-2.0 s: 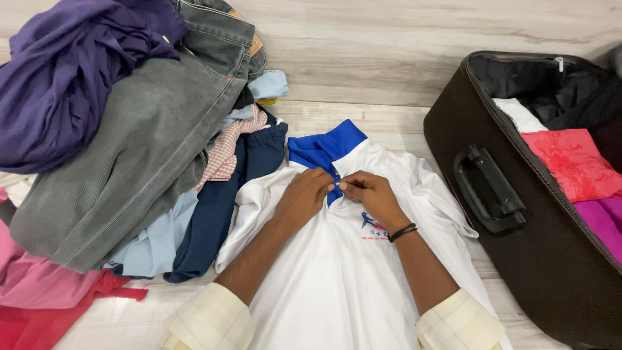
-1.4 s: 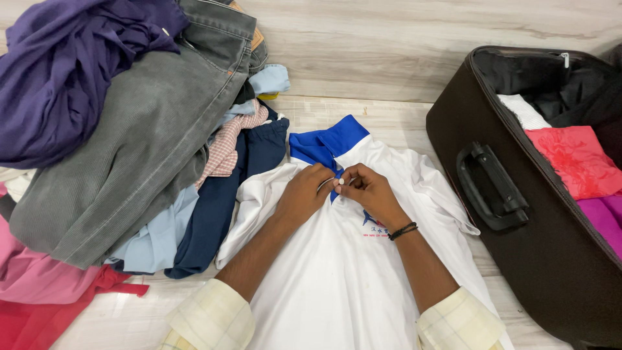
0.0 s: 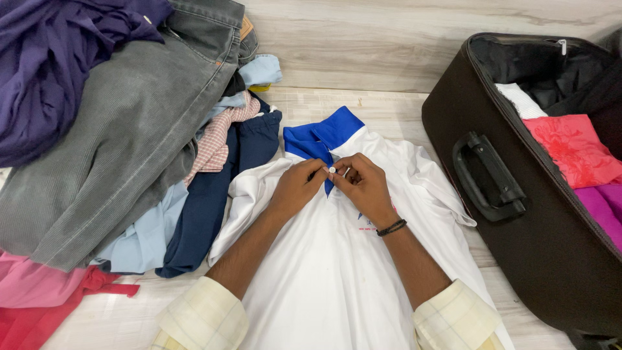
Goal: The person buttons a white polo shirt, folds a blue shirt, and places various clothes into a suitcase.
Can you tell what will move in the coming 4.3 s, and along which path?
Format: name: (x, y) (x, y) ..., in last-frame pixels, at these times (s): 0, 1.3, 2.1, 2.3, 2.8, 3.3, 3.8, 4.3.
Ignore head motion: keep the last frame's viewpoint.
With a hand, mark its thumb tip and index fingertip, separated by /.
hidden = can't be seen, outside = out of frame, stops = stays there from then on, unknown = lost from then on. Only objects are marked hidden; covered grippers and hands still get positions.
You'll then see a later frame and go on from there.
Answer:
white polo shirt with blue collar: (332, 243) (334, 245) (334, 246) (333, 246) (335, 247) (349, 268) (351, 262) (349, 255)
left hand: (326, 170)/(325, 175) (328, 172)/(323, 178) (328, 174)/(323, 178) (328, 174)/(324, 177) (330, 174)/(325, 179) (367, 243)/(362, 239) (363, 227)/(360, 223) (343, 191)/(338, 190)
right hand: (331, 177)/(337, 170) (339, 172)/(337, 173) (337, 177)/(337, 175) (339, 170)/(337, 177) (363, 153)/(362, 158) (326, 194)/(334, 176) (385, 153)/(383, 144) (396, 140)/(382, 150)

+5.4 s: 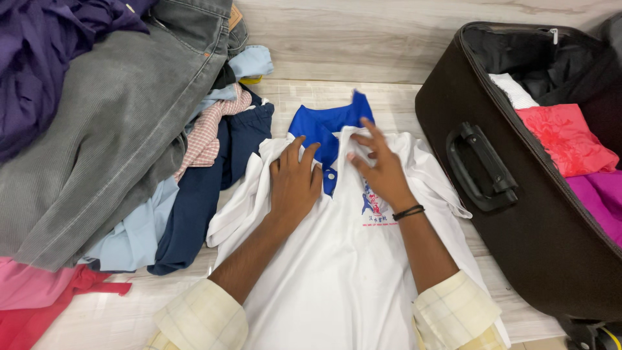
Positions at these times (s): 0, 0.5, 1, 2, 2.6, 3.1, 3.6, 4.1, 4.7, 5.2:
white polo shirt with blue collar: (335, 243) (334, 241) (337, 234) (348, 220) (345, 222) (342, 228) (329, 229) (320, 242) (303, 228) (339, 243)
left hand: (319, 168)/(316, 145) (318, 154)/(313, 150) (322, 155)/(322, 134) (319, 299)/(328, 280) (348, 316)/(343, 276) (347, 337)/(353, 288) (274, 336)/(303, 294) (235, 314)/(266, 283) (311, 311)/(279, 247) (303, 247)/(313, 206)
right hand: (353, 158)/(365, 126) (340, 177)/(336, 155) (339, 166)/(341, 145) (376, 178)/(374, 163) (347, 316)/(347, 288) (341, 234)/(334, 214) (363, 163)/(362, 133) (415, 247)/(409, 236) (312, 236)/(304, 195) (347, 280)/(348, 223)

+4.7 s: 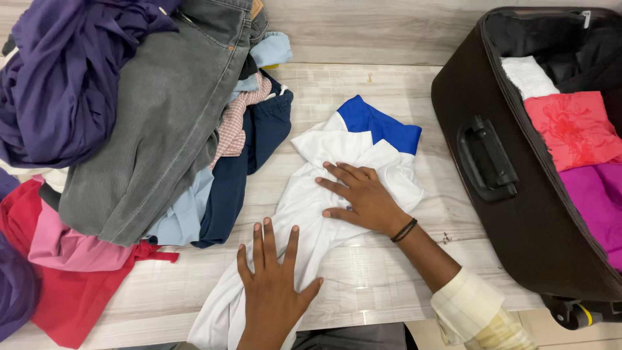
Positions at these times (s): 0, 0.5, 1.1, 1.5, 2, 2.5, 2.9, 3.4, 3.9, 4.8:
white polo shirt with blue collar: (316, 209) (347, 224) (370, 214) (341, 218) (373, 232) (349, 230) (353, 226) (355, 218) (347, 184) (262, 124)
left hand: (321, 279)/(294, 225) (315, 226)/(325, 191) (315, 235)/(309, 180) (265, 254)/(274, 220) (333, 236)/(326, 190) (333, 249)/(323, 211) (327, 262)/(328, 222) (327, 258)/(325, 224) (317, 255)/(358, 222) (274, 204)/(272, 180)
right hand: (323, 216)/(317, 179) (353, 256)/(357, 206) (407, 243)/(423, 186) (390, 274)/(382, 202) (406, 229)/(381, 189) (363, 272)/(350, 209) (378, 230)/(377, 179) (391, 226)/(387, 192) (373, 170)/(364, 149) (298, 76)/(312, 53)

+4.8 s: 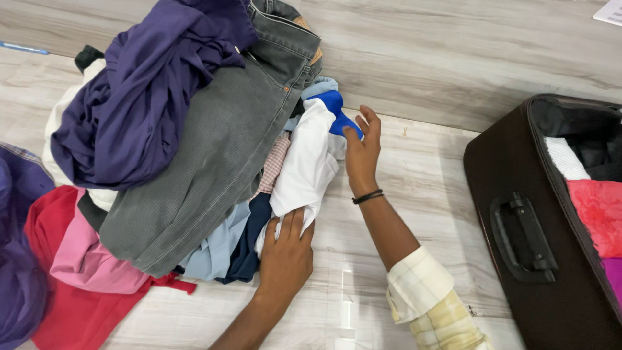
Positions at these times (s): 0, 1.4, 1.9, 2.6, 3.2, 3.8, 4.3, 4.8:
light blue garment with white drawstring: hidden hidden (573, 334) outside (428, 191) (385, 277) (379, 273) (374, 283)
left hand: (305, 247)/(307, 223) (523, 238)/(526, 229) (575, 276)/(579, 259) outside (391, 236)/(397, 196) (366, 338)/(382, 294) outside outside
right hand: (347, 128)/(363, 109) (533, 182)/(542, 170) (542, 291)/(540, 281) outside (474, 261)/(460, 230) (395, 313)/(393, 282) (454, 195)/(460, 174) (421, 272)/(422, 266)

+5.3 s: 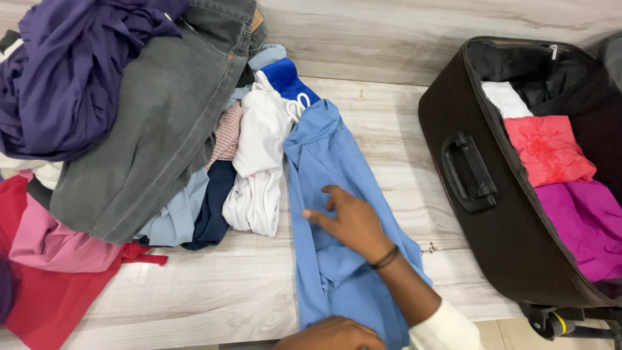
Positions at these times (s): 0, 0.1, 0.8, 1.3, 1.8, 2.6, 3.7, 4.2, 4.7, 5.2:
light blue garment with white drawstring: (345, 233) (345, 233) (366, 246) (366, 173) (395, 196) (378, 207) (372, 204) (365, 168) (358, 160) (358, 158)
left hand: outside (372, 337)/(375, 337) (339, 297)/(351, 266) (415, 322)/(438, 295) (303, 180)/(320, 147) (328, 286)/(336, 251) (343, 191)/(347, 186) (335, 162)/(330, 139) (340, 204)/(340, 182) (350, 228)/(357, 211)
right hand: (311, 215)/(328, 192) (299, 201)/(313, 191) (350, 225)/(349, 215) (346, 45)/(339, 33) (408, 266)/(397, 248) (388, 269)/(401, 244) (406, 227)/(404, 214) (365, 210)/(364, 182) (373, 193)/(365, 193) (376, 211)/(372, 206)

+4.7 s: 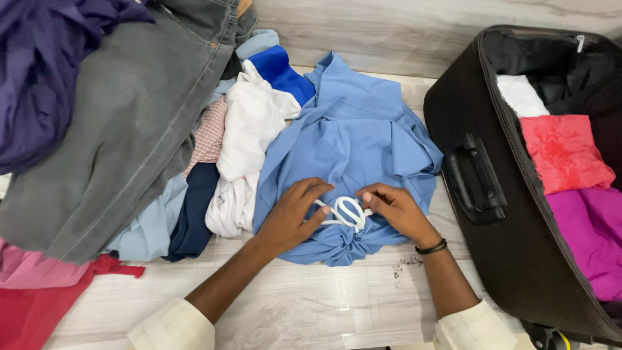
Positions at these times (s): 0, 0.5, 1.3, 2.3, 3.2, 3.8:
left hand: (327, 210)/(329, 184) (337, 236)/(346, 218) (345, 242)/(343, 244) (330, 209)/(338, 194) (311, 199)/(332, 180) (292, 180)/(311, 163)
right hand: (365, 197)/(356, 196) (368, 216)/(364, 210) (423, 168)/(413, 174) (387, 182)/(371, 180) (348, 214)/(349, 201) (438, 177)/(417, 183)

